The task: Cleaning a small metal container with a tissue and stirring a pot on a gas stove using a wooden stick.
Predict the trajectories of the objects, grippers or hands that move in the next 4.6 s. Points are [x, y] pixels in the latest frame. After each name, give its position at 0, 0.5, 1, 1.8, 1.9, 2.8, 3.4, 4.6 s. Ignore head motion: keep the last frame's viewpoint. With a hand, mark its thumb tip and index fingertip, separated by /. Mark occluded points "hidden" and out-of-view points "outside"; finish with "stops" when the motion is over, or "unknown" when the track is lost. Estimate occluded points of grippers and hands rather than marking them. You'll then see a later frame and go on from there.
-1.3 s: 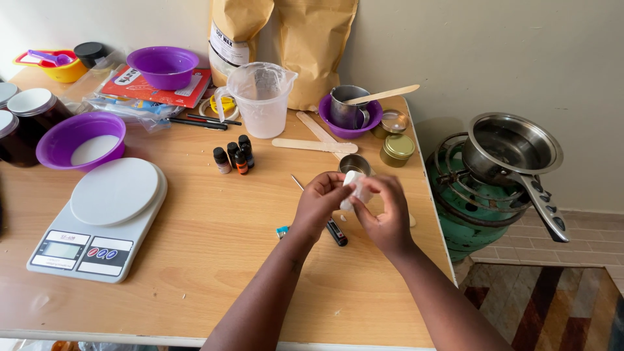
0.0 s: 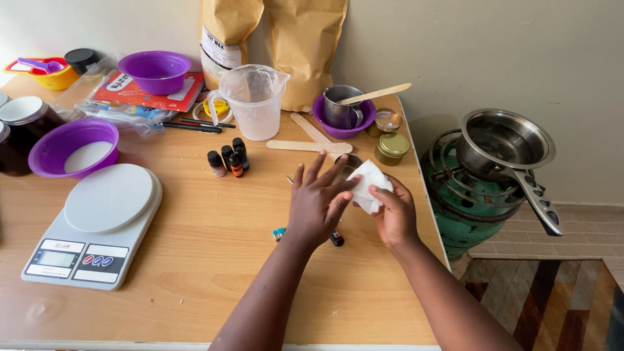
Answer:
white tissue: [370, 186] [366, 198] [332, 209] [311, 179] [304, 173] [264, 152] stops
small open metal tin: [348, 164] [348, 164] [348, 164] [348, 164] [348, 164] [348, 164] [350, 174] [363, 169]
black probe thermometer: [331, 231] [331, 231] [331, 231] [331, 231] [331, 231] [316, 218] [273, 199] [276, 211]
left hand: [354, 193]/[359, 178] [317, 201]/[325, 193] [332, 196]/[331, 192] [302, 183]/[300, 185] [296, 177]/[295, 182] [340, 235]/[340, 214] [319, 210]/[303, 216] [343, 227]/[342, 224]
right hand: [369, 188]/[371, 173] [370, 204]/[367, 196] [337, 209]/[337, 189] [371, 196]/[365, 183] [370, 196]/[365, 184] [363, 184]/[365, 183] [354, 197]/[351, 179] [373, 182]/[373, 178]

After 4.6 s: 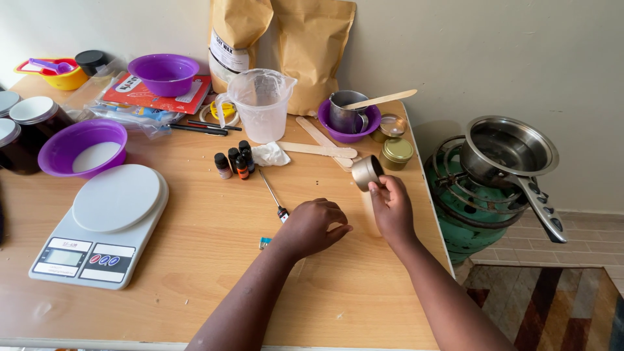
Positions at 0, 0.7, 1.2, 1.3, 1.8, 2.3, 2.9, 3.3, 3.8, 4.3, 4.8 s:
small open metal tin: [367, 173] [381, 173] [380, 175] [381, 175] [376, 177] [373, 175] [367, 174] stops
flat wooden stick: [369, 207] [334, 186] [311, 178] [301, 178] [297, 174] [305, 170] [300, 167] stops
left hand: [347, 230]/[345, 226] [352, 215]/[330, 194] [328, 195]/[300, 189] [321, 191]/[290, 187] [317, 188]/[286, 182] [323, 189]/[296, 178] [320, 180]/[297, 168] [315, 182]/[297, 180] [309, 183]/[297, 174] [308, 173]/[289, 192] [153, 181]/[175, 180]
right hand: [376, 185]/[376, 181] [380, 188]/[383, 185] [378, 189]/[383, 186] [378, 190]/[382, 185] [374, 190]/[377, 184] [373, 189]/[375, 176] [368, 189]/[371, 184] [369, 189]/[366, 180] [365, 187]/[365, 179] [368, 186]/[369, 189] [356, 196]/[362, 211]

